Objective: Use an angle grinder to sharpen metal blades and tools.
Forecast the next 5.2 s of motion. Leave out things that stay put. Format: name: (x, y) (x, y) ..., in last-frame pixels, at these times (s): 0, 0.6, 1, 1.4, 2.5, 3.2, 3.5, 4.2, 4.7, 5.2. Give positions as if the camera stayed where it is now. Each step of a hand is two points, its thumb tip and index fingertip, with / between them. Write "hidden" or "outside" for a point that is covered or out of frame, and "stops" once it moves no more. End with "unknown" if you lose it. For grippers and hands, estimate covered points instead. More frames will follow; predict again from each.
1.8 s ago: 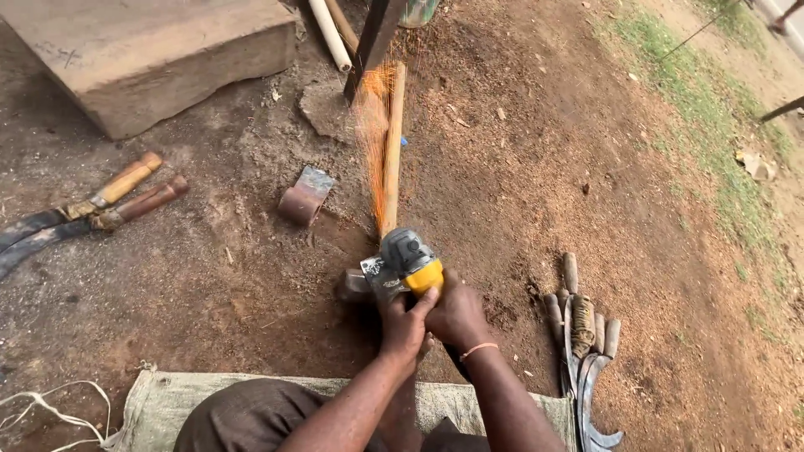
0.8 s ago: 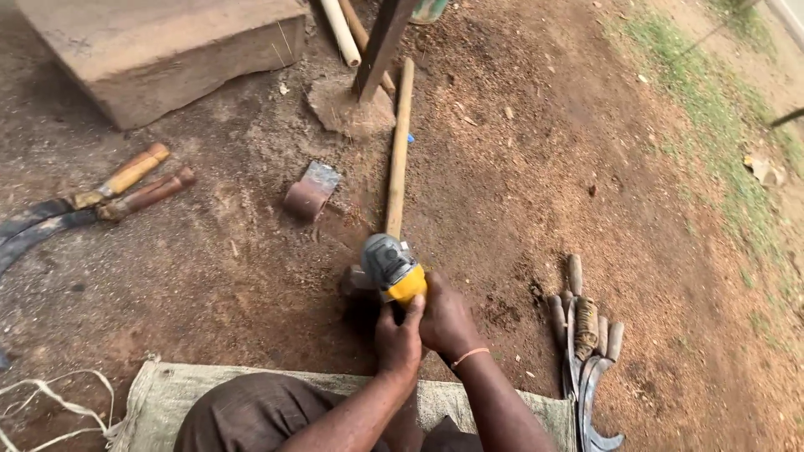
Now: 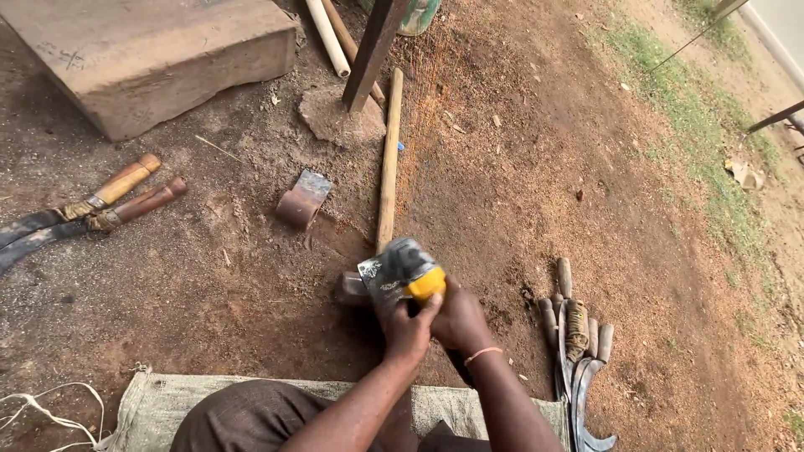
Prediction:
yellow and black angle grinder: (423, 281) (414, 283) (441, 284) (421, 279) (436, 277) (422, 281) (423, 281) (408, 287) stops
left hand: (436, 296)/(425, 290) (432, 297)/(423, 295) (453, 298)/(439, 299) (434, 292)/(426, 289) (449, 291)/(438, 285) (440, 291)/(433, 288) (438, 295)/(426, 289) (422, 302)/(416, 290) stops
right hand: (420, 308)/(439, 279) (417, 310)/(434, 284) (428, 310)/(456, 280) (422, 310)/(436, 280) (427, 308)/(444, 275) (426, 308)/(442, 274) (419, 308)/(436, 279) (415, 310)/(429, 286) (409, 311)/(422, 279) (411, 308)/(427, 279)

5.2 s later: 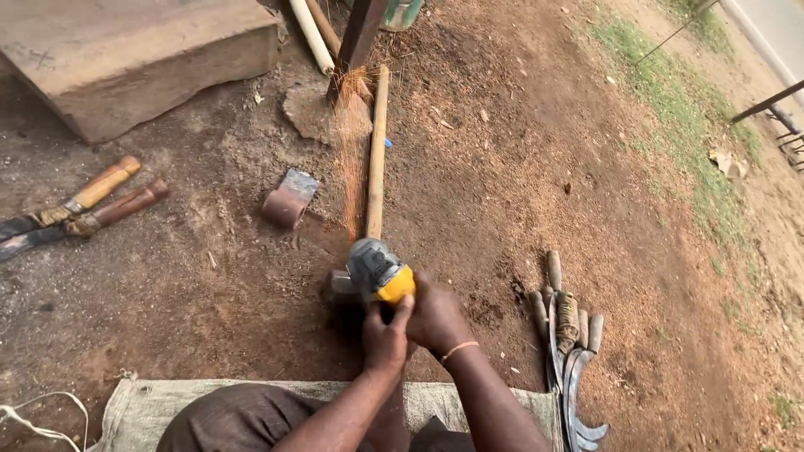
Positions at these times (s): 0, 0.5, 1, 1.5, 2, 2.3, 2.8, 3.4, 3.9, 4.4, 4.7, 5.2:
yellow and black angle grinder: (394, 284) (401, 283) (396, 282) (394, 282) (470, 287) (499, 310) (520, 328) (520, 330) (512, 331) (451, 293) (418, 275) (412, 271)
large rusty axe head with shiny edge: (368, 289) (368, 289) (373, 289) (377, 290) (380, 290) (388, 292) (411, 332) (345, 316) (390, 285) (369, 286) stops
left hand: (412, 296)/(400, 284) (419, 297)/(407, 293) (416, 292)/(406, 290) (413, 296)/(401, 291) (381, 294)/(358, 299) (379, 294)/(362, 290) (432, 349)/(392, 344) (388, 300)/(368, 289) (379, 312)/(361, 312) (407, 320)/(394, 322) (425, 293)/(427, 301) (418, 282)/(418, 288)
right hand: (398, 306)/(414, 276) (403, 309)/(419, 276) (400, 307)/(413, 279) (399, 311)/(416, 276) (453, 320)/(470, 290) (479, 335)/(500, 300) (497, 344)/(522, 313) (501, 347)/(524, 318) (490, 351)/(511, 317) (445, 325)/(462, 288) (413, 301)/(432, 276) (413, 296)/(430, 263)

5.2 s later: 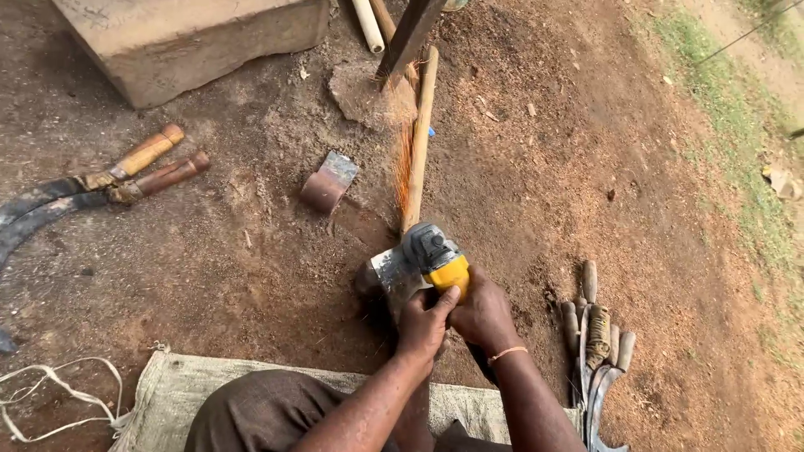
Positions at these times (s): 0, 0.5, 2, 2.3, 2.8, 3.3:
yellow and black angle grinder: (448, 274) (449, 272) (452, 271) (416, 281) (577, 313) outside
left hand: (457, 287)/(454, 292) (455, 287)/(448, 293) (458, 289)/(447, 286) (429, 297)/(419, 281) (505, 384)/(496, 353) outside
right hand: (447, 300)/(467, 267) (443, 301)/(464, 272) (445, 300)/(464, 271) (423, 316)/(439, 276) (554, 334)/(565, 309) outside

